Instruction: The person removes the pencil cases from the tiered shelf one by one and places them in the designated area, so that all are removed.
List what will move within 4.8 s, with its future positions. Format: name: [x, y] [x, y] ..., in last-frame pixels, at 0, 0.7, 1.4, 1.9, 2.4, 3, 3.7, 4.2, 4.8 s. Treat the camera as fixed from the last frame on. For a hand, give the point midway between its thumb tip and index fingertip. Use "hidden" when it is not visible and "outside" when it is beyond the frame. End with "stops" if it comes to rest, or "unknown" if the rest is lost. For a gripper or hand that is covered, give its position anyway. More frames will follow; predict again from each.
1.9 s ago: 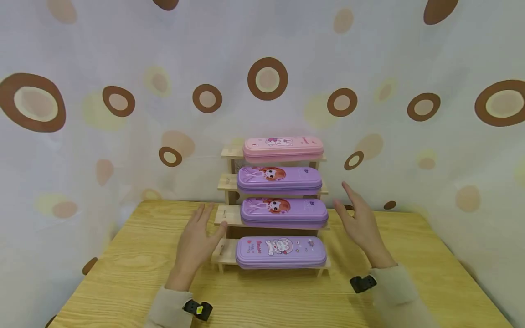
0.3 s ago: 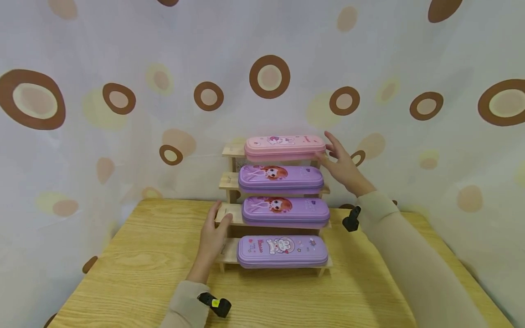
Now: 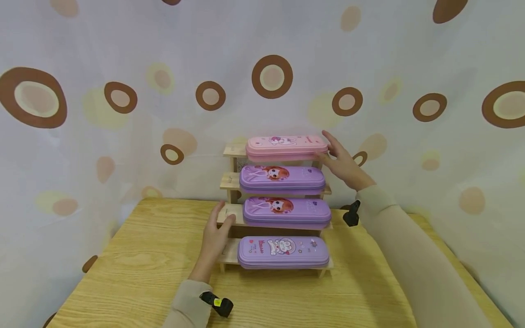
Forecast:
pink pencil case: [287, 146] [287, 147] [302, 151] [318, 156] [331, 162] [357, 171] [382, 186] [378, 203] [371, 220]
right hand: [322, 142] [317, 147] [333, 153] [349, 158] [364, 164] [390, 177] [415, 197] [408, 211] [398, 223]

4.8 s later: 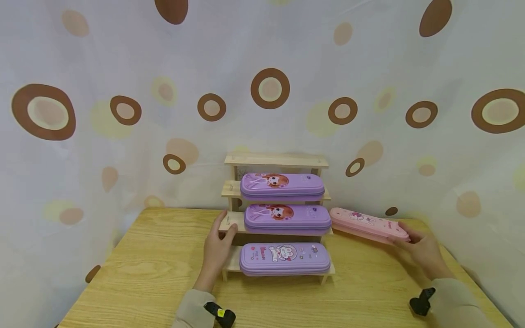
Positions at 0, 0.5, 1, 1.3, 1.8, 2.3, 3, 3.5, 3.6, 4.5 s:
right hand: [396, 226] [395, 232] [397, 226] [390, 215] [366, 200] [342, 190] [323, 183] [316, 180] [316, 180] [308, 184]

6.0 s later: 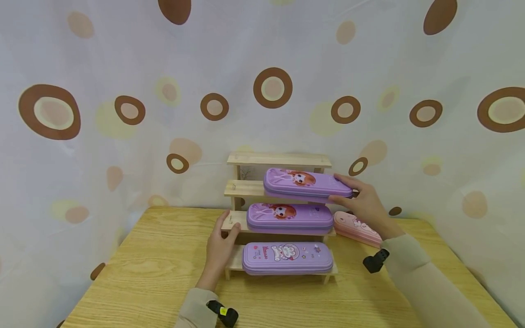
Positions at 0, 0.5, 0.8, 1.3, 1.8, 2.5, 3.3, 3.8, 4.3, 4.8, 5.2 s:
purple pencil case with girl picture: [308, 184] [324, 186] [337, 189] [354, 195] [363, 199] [385, 214] [383, 237] [378, 245] [376, 249] stops
right hand: [335, 184] [351, 187] [365, 190] [380, 198] [389, 204] [413, 217] [409, 235] [403, 242] [401, 247] [400, 252] [402, 238]

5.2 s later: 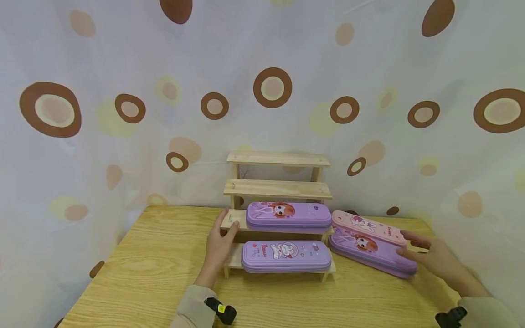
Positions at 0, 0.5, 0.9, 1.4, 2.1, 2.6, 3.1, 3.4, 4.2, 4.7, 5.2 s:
purple pencil case with girl picture: [289, 215] [289, 215] [289, 215] [289, 215] [289, 215] [289, 215] [289, 216] [290, 216] [305, 216] [322, 215] [338, 216]
right hand: [399, 237] [382, 221] [366, 216] [351, 209] [328, 208] [318, 210] [315, 214] [316, 215] [331, 214] [348, 215] [364, 218]

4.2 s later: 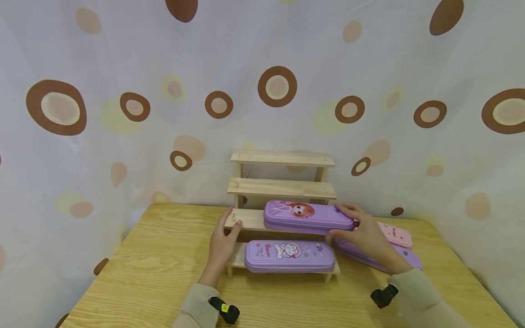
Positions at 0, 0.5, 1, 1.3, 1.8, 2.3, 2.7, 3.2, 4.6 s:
purple pencil case with girl picture: [309, 216] [326, 215] [342, 216] [355, 219] [374, 226] [390, 235] [398, 250] [398, 266] [386, 280]
right hand: [335, 215] [352, 216] [369, 219] [382, 221] [401, 228] [419, 237] [426, 250] [426, 263] [414, 280]

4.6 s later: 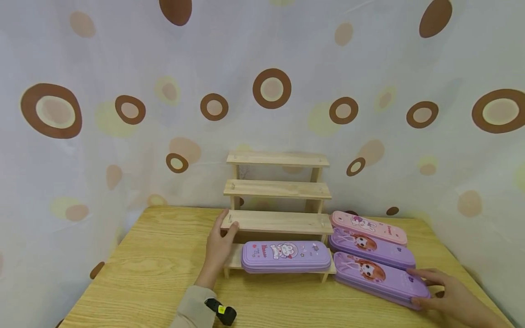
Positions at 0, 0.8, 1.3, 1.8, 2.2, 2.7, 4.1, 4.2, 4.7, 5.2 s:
lavender pencil case with bunny picture: [286, 256] [286, 256] [286, 256] [286, 256] [286, 256] [286, 255] [318, 262] [324, 264] [346, 269] [369, 276]
right hand: [410, 279] [386, 259] [357, 253] [332, 249] [320, 250] [309, 254] [341, 261] [346, 263] [369, 269] [392, 276]

